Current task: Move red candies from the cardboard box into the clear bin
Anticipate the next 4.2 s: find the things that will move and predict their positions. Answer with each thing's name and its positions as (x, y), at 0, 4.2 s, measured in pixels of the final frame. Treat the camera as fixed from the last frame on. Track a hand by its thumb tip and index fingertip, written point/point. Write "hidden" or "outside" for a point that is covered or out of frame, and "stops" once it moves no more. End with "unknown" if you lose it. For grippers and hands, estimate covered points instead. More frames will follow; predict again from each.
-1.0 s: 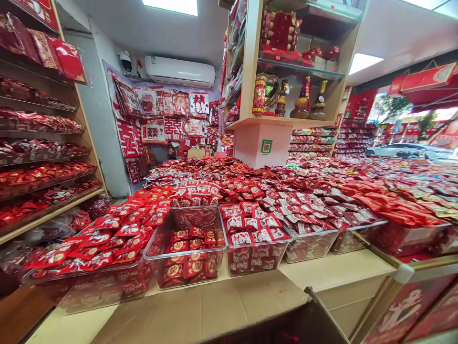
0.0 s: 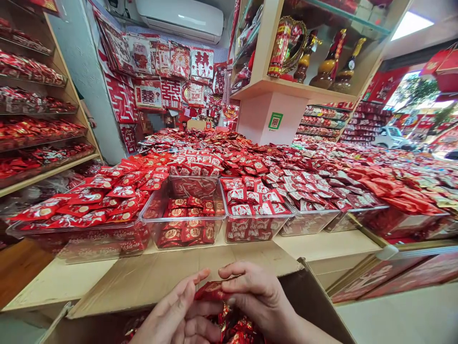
right hand: (229, 304)/(222, 294) (212, 339)/(206, 317)

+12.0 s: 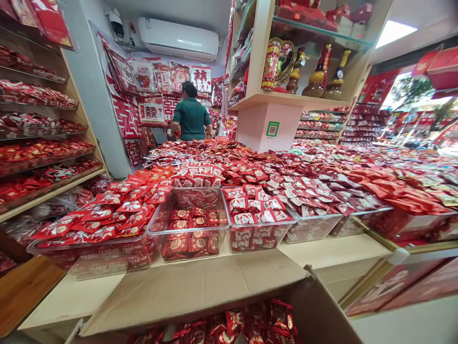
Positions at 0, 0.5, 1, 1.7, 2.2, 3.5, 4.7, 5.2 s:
red and gold candy packet: hidden (207, 327) (211, 313) (204, 314) hidden hidden hidden hidden
red and gold candy packet: hidden hidden hidden hidden hidden outside (203, 303) (187, 300)

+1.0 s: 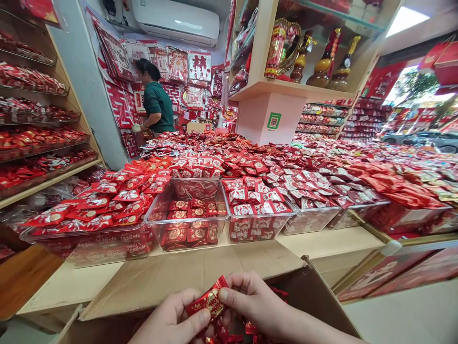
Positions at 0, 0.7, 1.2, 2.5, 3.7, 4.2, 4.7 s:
red and gold candy packet: hidden hidden hidden (203, 342) (202, 291) (186, 289) (170, 293)
left hand: (214, 304)/(214, 317) (214, 303)/(210, 307) outside unknown
right hand: (218, 295)/(215, 307) (212, 327)/(218, 311) unknown

